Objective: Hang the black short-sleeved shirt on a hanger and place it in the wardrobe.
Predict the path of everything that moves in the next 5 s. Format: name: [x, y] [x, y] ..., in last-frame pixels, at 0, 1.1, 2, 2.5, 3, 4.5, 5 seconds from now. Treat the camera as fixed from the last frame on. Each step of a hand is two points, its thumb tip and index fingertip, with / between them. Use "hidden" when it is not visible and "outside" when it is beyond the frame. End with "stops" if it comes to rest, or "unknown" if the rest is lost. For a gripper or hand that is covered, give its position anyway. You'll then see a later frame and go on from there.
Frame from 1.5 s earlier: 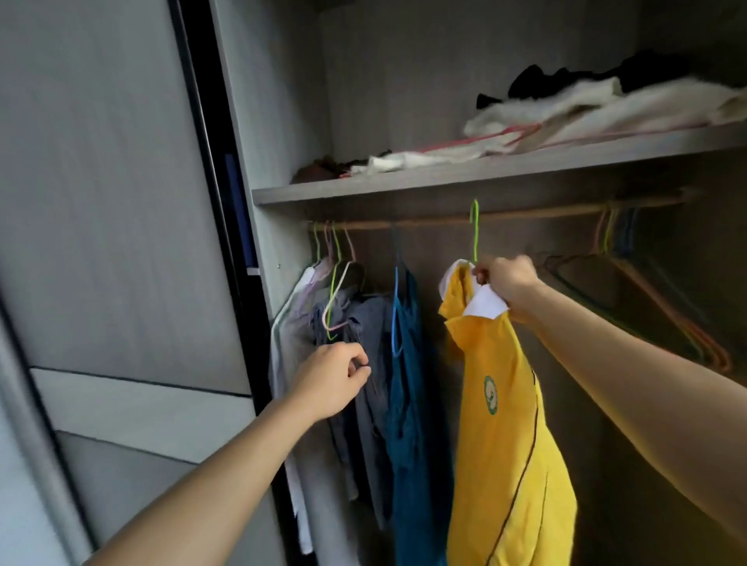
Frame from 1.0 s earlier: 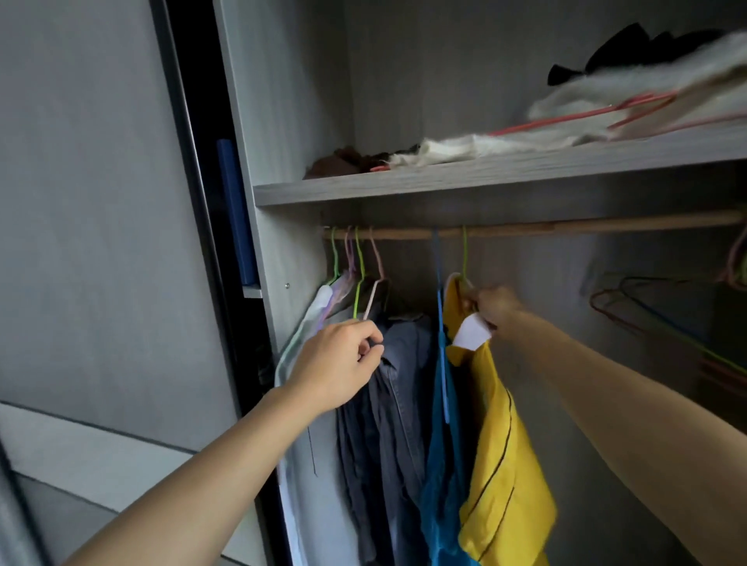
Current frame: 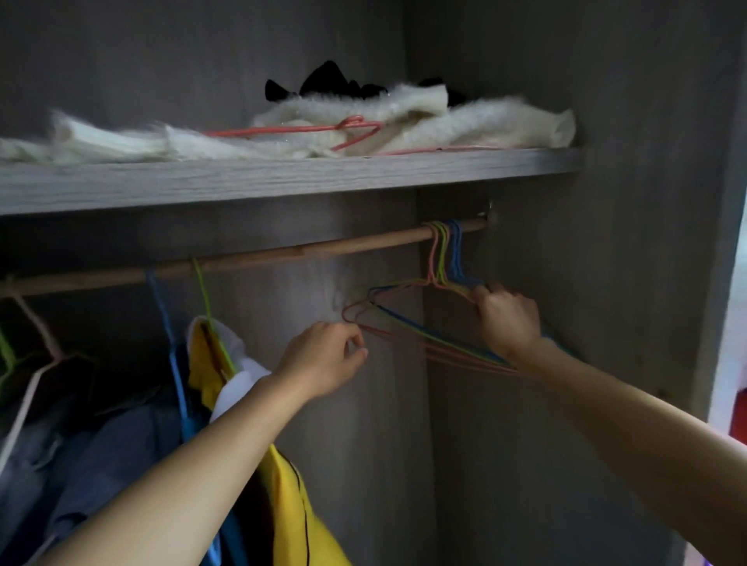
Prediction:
pink wire hanger: [434, 315] [742, 528] hidden hidden hidden hidden hidden
left hand: [366, 348]/[363, 348] outside/[576, 551] unknown
right hand: [480, 306]/[478, 299] outside unknown

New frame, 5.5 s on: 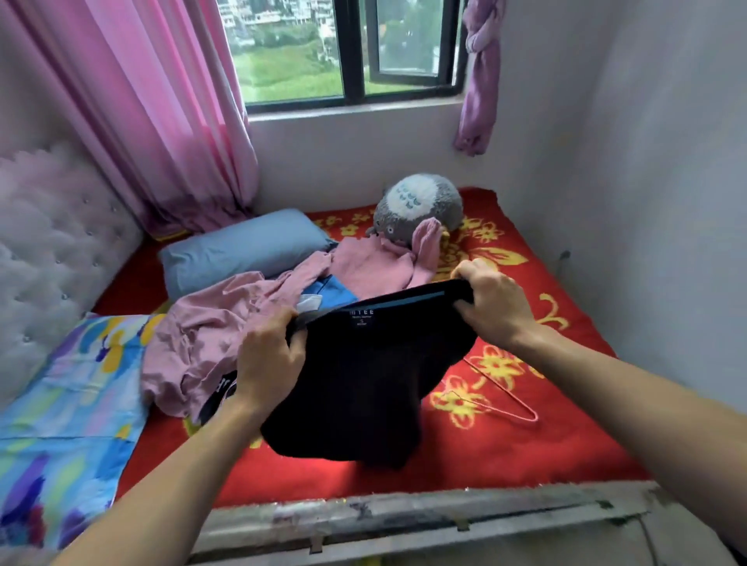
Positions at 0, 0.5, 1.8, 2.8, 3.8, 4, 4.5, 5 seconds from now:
pink wire hanger: [496, 391] [496, 391] [496, 391] [495, 371] [425, 331] [429, 370] [426, 356] [400, 404]
black shirt with teal sleeve: [362, 379] [362, 454] [365, 406] [380, 411] [374, 409] [371, 415] [370, 414] [366, 405]
left hand: [301, 326]/[299, 322] [219, 290]/[208, 312] [332, 345]/[315, 349] [332, 349]/[334, 355] [319, 350]/[321, 358] [317, 354]/[319, 363] [321, 349]/[324, 357] [314, 341]/[321, 347]
right hand: [458, 298]/[456, 288] [472, 281]/[469, 291] [425, 344]/[416, 345] [447, 347]/[450, 347] [380, 304]/[387, 297] [384, 300]/[403, 310] [389, 297]/[406, 301] [372, 326]/[377, 338]

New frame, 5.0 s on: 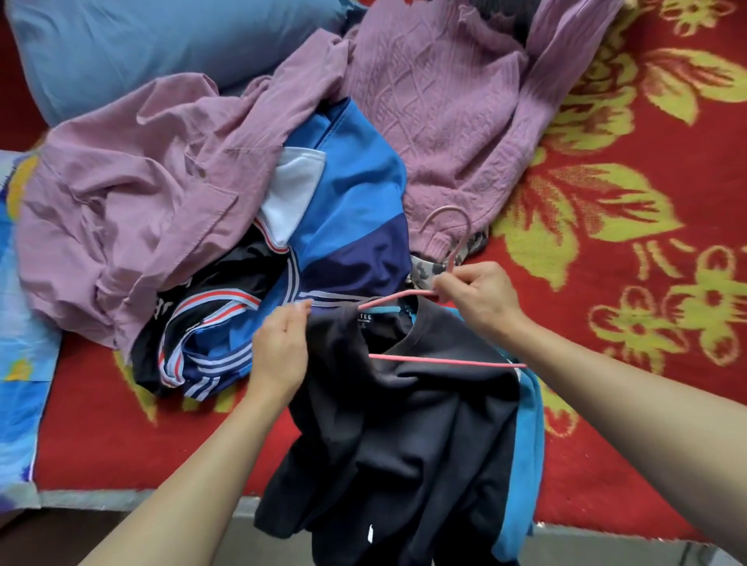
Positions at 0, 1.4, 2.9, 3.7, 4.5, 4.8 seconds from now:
pink wire hanger: [441, 327] [332, 328] [302, 363] [364, 320] [252, 336] hidden
black shirt with teal sleeve: [403, 426] [374, 446] [382, 439] [371, 433] [359, 440] [284, 491]
left hand: [301, 303]/[319, 301] [272, 343]/[285, 371] [300, 353]/[269, 385] [251, 363]/[257, 369] [52, 391]/[102, 370] unknown
right hand: [435, 276]/[441, 297] [312, 304]/[337, 326] [482, 323]/[455, 309] [426, 311]/[442, 317] [282, 376]/[277, 387] unknown

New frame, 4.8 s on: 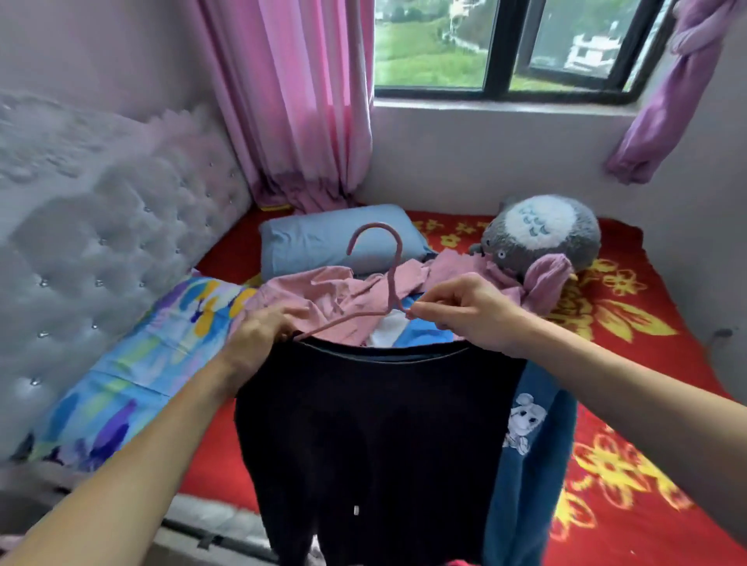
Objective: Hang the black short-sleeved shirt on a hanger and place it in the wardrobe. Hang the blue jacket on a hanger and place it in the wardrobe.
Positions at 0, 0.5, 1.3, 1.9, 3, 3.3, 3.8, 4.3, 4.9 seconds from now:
pink wire hanger: [391, 315] outside hidden hidden hidden hidden hidden hidden hidden
black shirt with teal sleeve: [391, 449] outside hidden hidden hidden hidden hidden hidden hidden
left hand: [296, 322]/[314, 323] outside unknown
right hand: [409, 310]/[418, 322] outside unknown

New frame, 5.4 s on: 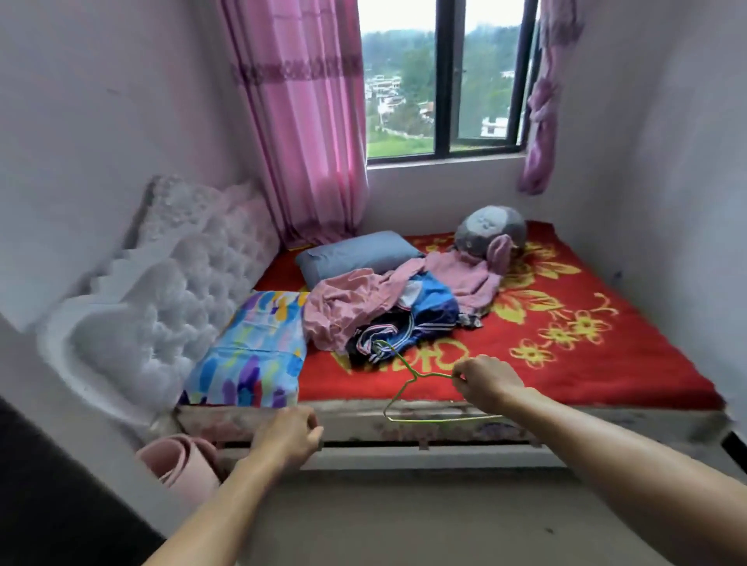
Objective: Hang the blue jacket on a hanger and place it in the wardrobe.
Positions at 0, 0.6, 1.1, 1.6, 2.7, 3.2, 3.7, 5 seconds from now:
green wire hanger: [432, 394] [511, 340] [515, 277] [505, 302] [490, 319] stops
blue jacket with striped trim: [426, 309] [426, 309] [426, 309] [426, 309] [428, 313] [416, 316] [410, 286] [446, 277]
left hand: [326, 424]/[320, 429] [421, 345]/[415, 350] [432, 300]/[427, 305] [435, 317]/[432, 321] [410, 314]/[411, 313] [390, 325]/[386, 326] [388, 283]/[384, 289] [402, 234]/[395, 237]
right hand: [454, 378]/[455, 382] [535, 330]/[536, 340] [531, 284]/[528, 289] [503, 315]/[503, 318] [397, 337]/[408, 344] [435, 348]/[435, 348] [433, 297]/[433, 292] [451, 208]/[448, 208]

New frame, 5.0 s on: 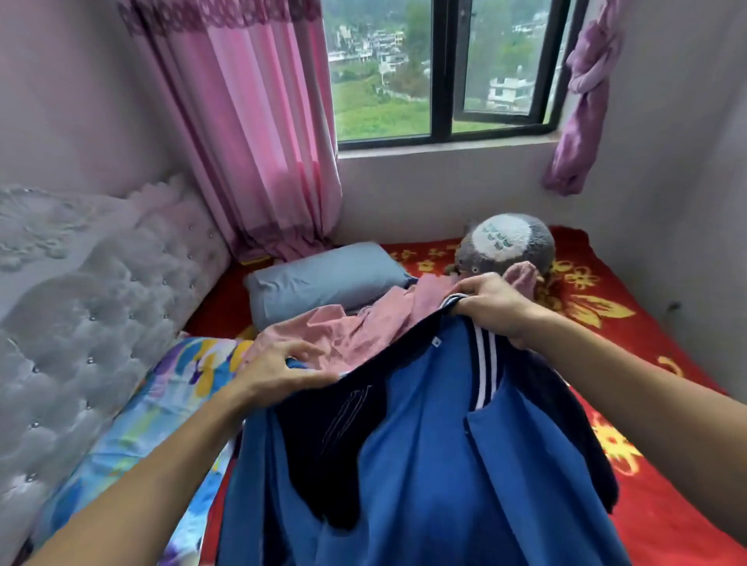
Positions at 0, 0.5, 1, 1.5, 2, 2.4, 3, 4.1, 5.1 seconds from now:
green wire hanger: [506, 414] [506, 414] [510, 406] [492, 385] [438, 358] [437, 414] [401, 424] [386, 400] [376, 409]
blue jacket with striped trim: [432, 455] [423, 480] [440, 503] [443, 500] [428, 487] [421, 502] [417, 491] [405, 495] [407, 475]
left hand: [336, 378]/[325, 366] [362, 401]/[351, 400] [402, 462]/[396, 441] [397, 454]/[403, 446] [379, 407]/[379, 407] [354, 399]/[354, 408] [370, 402]/[373, 405] [364, 401]/[349, 420] [357, 407]/[346, 422]
right hand: [446, 312]/[441, 313] [468, 400]/[470, 401] [503, 431]/[503, 432] [482, 394]/[483, 391] [436, 339]/[438, 355] [432, 394]/[447, 405] [383, 412]/[392, 421] [415, 447]/[419, 432] [412, 407]/[419, 408]

